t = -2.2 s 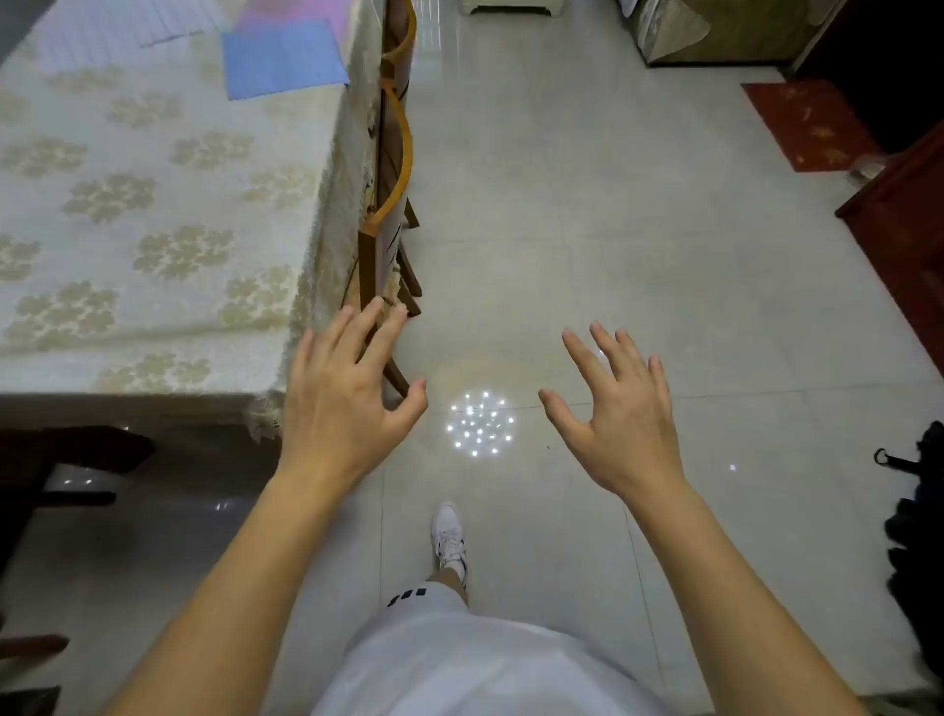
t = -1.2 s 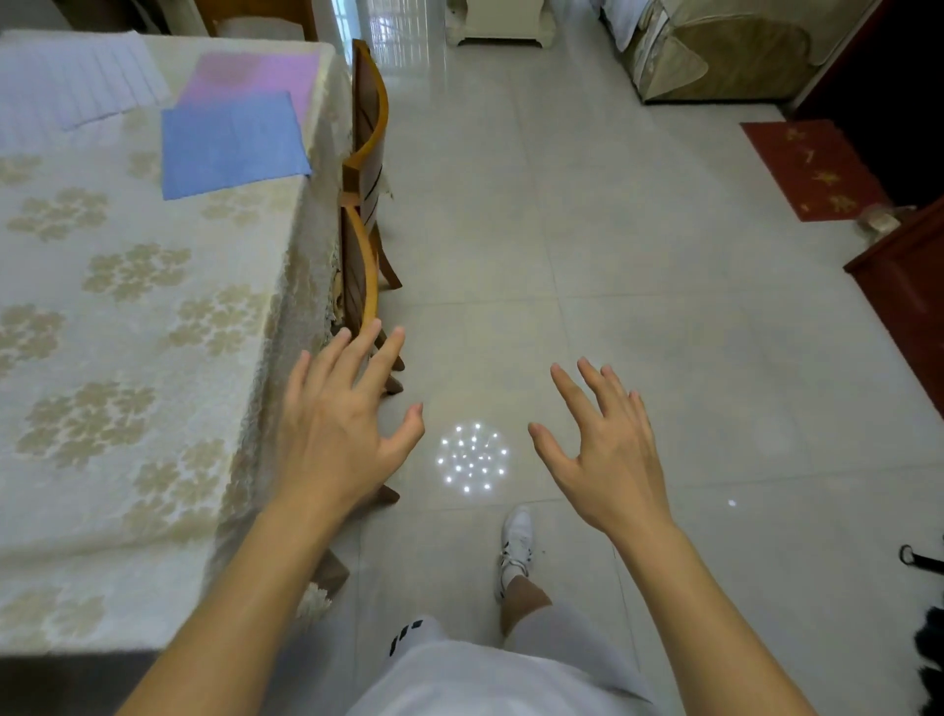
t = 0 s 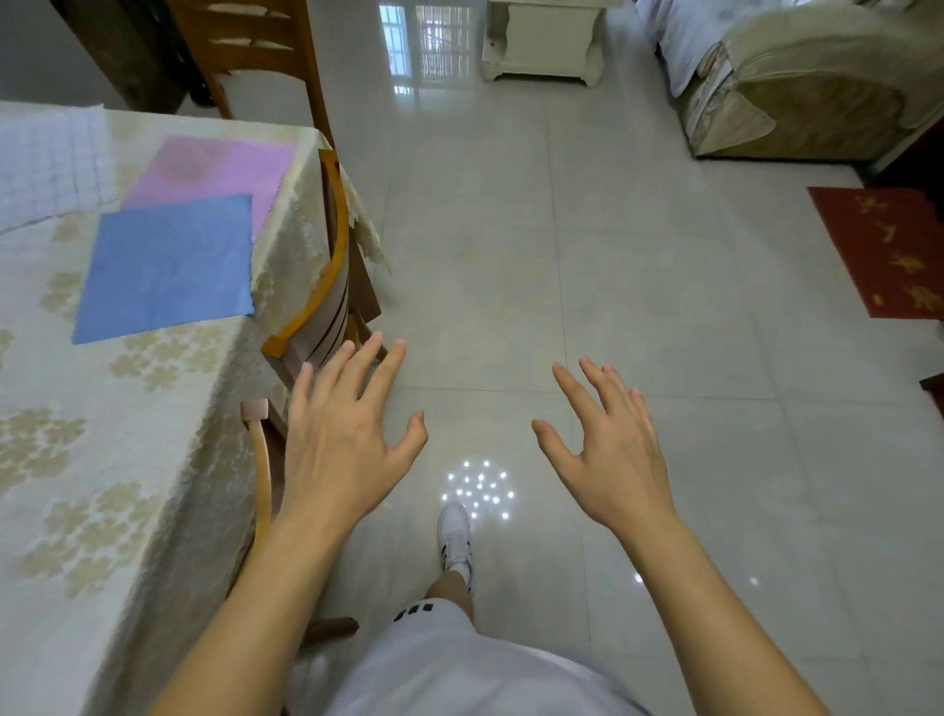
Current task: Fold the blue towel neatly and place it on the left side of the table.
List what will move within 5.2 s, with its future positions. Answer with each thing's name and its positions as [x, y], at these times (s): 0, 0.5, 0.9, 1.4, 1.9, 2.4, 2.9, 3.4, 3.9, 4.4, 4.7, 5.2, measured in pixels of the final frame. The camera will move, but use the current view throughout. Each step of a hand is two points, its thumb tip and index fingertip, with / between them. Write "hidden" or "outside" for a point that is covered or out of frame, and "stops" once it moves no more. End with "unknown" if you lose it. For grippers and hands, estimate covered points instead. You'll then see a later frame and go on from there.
left hand: [413, 414]/[391, 345] [412, 250]/[397, 197] [426, 191]/[409, 142] [498, 106]/[474, 77] [472, 84]/[442, 60] [353, 100]/[317, 89] [249, 97]/[209, 100] [208, 122]/[164, 129] [210, 126]/[175, 149] [233, 204]/[211, 225] [253, 250]/[226, 258] [249, 270]/[229, 272]
right hand: [544, 424]/[560, 369] [509, 253]/[528, 223] [509, 188]/[529, 161] [567, 95]/[573, 78] [536, 72]/[531, 62] [404, 74]/[391, 56] [291, 72]/[271, 61] [235, 80]/[208, 76] [199, 79]/[175, 88] [220, 136]/[206, 139] [244, 181]/[232, 180] [240, 212]/[243, 211]

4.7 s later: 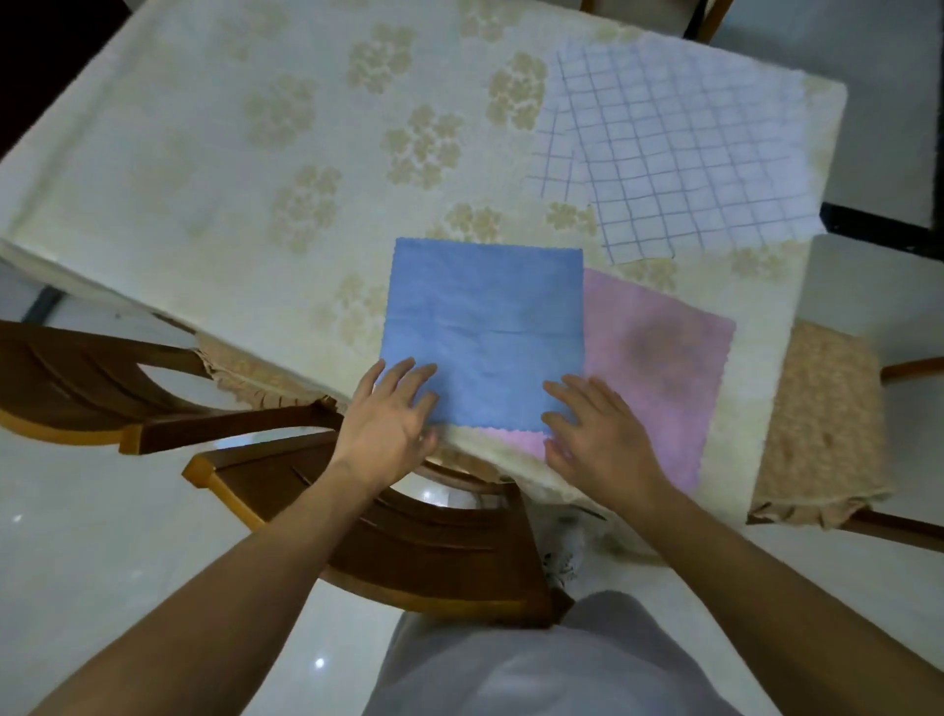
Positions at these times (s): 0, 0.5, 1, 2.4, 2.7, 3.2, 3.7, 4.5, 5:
blue towel: [485, 335] [485, 335] [483, 335] [493, 409] [486, 385] [480, 364] [477, 360] stops
left hand: [424, 441]/[421, 406] [424, 425]/[427, 400] [422, 414]/[425, 398] [403, 508]/[397, 501] [396, 442]/[391, 439] [392, 355]/[392, 351] [386, 335]/[386, 336] [462, 346]/[450, 306] [463, 362]/[443, 319]
right hand: [557, 445]/[559, 428] [528, 424]/[528, 428] [530, 420]/[529, 426] [604, 481]/[608, 493] [602, 420]/[600, 427] [575, 343]/[570, 342] [567, 319]/[560, 315] [497, 339]/[502, 307] [491, 353]/[513, 311]

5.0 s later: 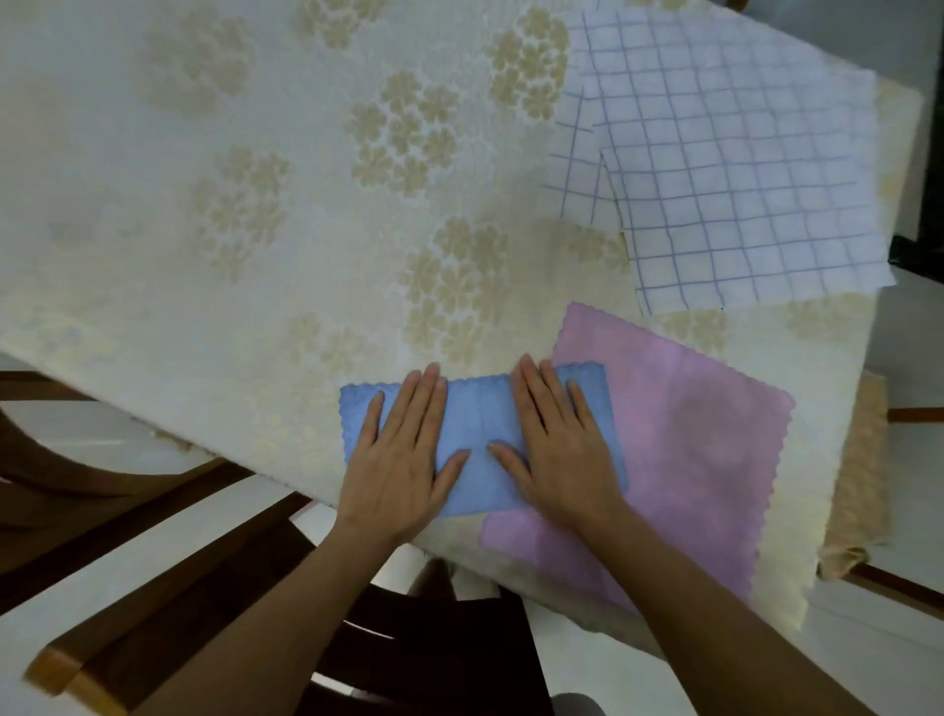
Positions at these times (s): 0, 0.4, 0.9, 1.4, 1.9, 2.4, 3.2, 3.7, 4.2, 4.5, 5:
blue towel: [481, 443] [481, 443] [492, 450] [504, 458] [492, 452] [490, 450] [485, 472] [440, 459] [412, 449] [415, 449] [419, 445]
left hand: [459, 447]/[432, 384] [429, 444]/[399, 379] [526, 403]/[550, 368] [589, 388]/[620, 388] [598, 392]/[621, 387] [607, 387]/[612, 389] [541, 392]/[549, 392] [464, 393]/[468, 396] [365, 393]/[357, 396] [350, 403]/[336, 402] [331, 409]/[337, 406]
right hand: [496, 435]/[525, 374] [527, 432]/[561, 371] [624, 451]/[640, 443] [641, 479]/[664, 472] [633, 470]/[645, 463] [626, 467]/[639, 467] [619, 493]/[613, 507] [500, 513]/[500, 517] [383, 509]/[388, 513] [361, 520]/[369, 516] [349, 533]/[364, 521]

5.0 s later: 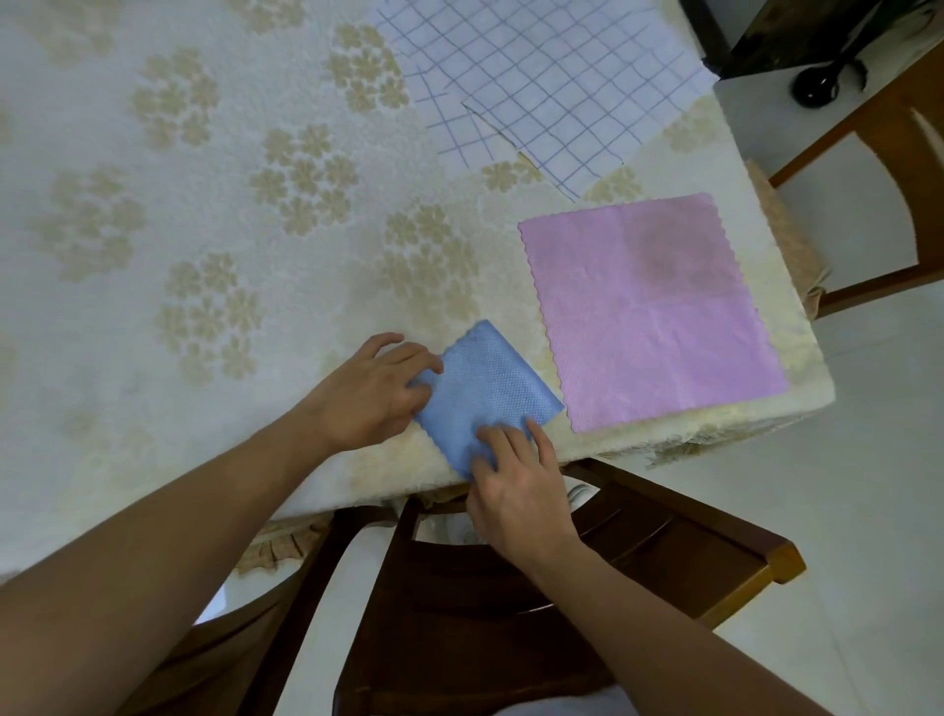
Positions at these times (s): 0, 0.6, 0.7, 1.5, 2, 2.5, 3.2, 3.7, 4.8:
blue towel: [482, 396] [472, 405] [478, 402] [478, 402] [478, 403] [476, 403] [474, 384] [485, 358] [553, 407]
left hand: [400, 412]/[404, 406] [476, 403]/[434, 367] [482, 402]/[431, 371] [463, 410]/[407, 380] [437, 433]/[427, 444] [437, 421]/[428, 443] [422, 392]/[442, 426] [407, 361]/[425, 398] [496, 464]/[521, 482]
right hand: [480, 487]/[483, 474] [474, 371]/[466, 330] [470, 380]/[466, 329] [498, 390]/[494, 326] [526, 354]/[540, 362] [506, 360]/[520, 368] [510, 326]/[513, 341] [537, 289]/[537, 307] [597, 310]/[621, 336]

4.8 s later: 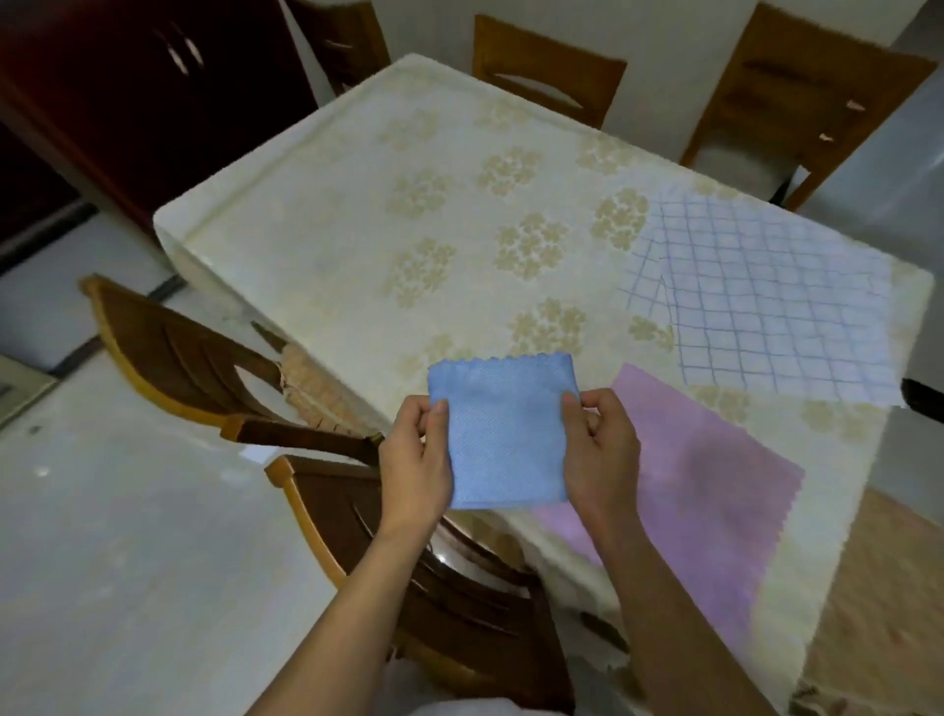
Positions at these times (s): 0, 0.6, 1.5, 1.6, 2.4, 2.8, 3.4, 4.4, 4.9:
blue towel: [504, 431] [268, 555] outside outside outside outside outside outside [102, 175]
left hand: [442, 404]/[445, 430] [170, 586]/[198, 602] outside outside outside outside outside outside [87, 156]/[69, 164]
right hand: [571, 398]/[570, 423] [315, 478]/[326, 500] outside outside outside outside outside [2, 175]/outside [147, 169]/[143, 175]

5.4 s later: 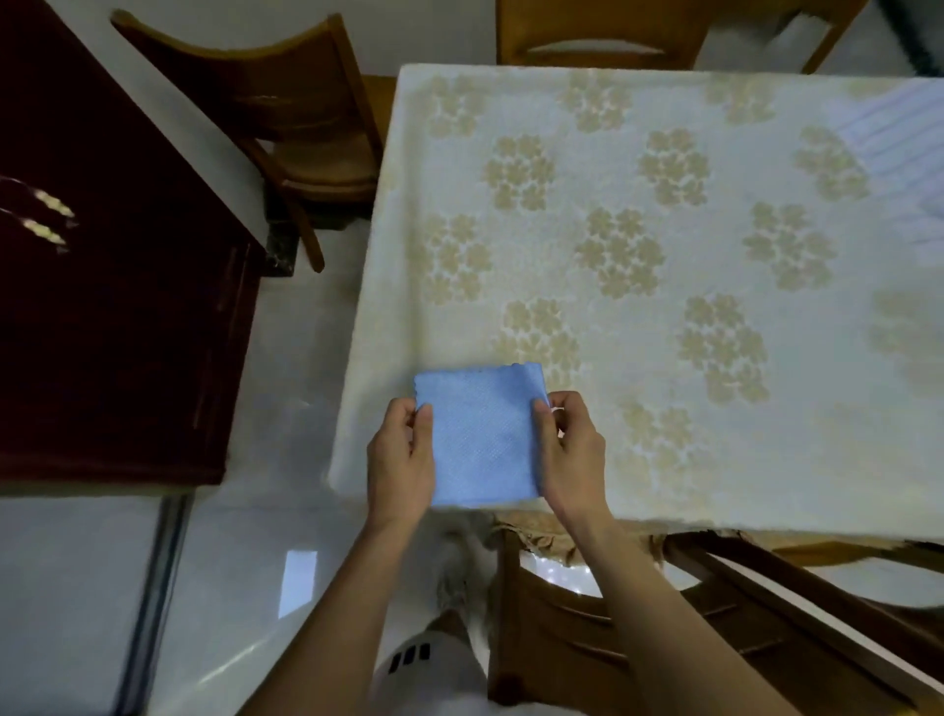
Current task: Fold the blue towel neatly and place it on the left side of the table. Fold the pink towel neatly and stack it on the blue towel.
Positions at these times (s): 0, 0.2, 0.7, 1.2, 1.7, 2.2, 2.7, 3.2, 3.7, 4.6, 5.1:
blue towel: [481, 434] [480, 416] [471, 419] [469, 419] [481, 428] [481, 428] [481, 428] [481, 428] hidden hidden hidden
left hand: [424, 407]/[424, 429] [430, 390]/[431, 404] [428, 396]/[424, 411] [428, 391]/[411, 412] [443, 314]/[423, 283] [481, 313]/[476, 220] [659, 397]/[687, 292] outside outside outside outside
right hand: [541, 404]/[539, 418] [537, 396]/[535, 409] [519, 405]/[527, 416] [521, 400]/[532, 415] [555, 325]/[579, 306] [577, 300]/[627, 222] [762, 438]/[844, 356] outside unknown

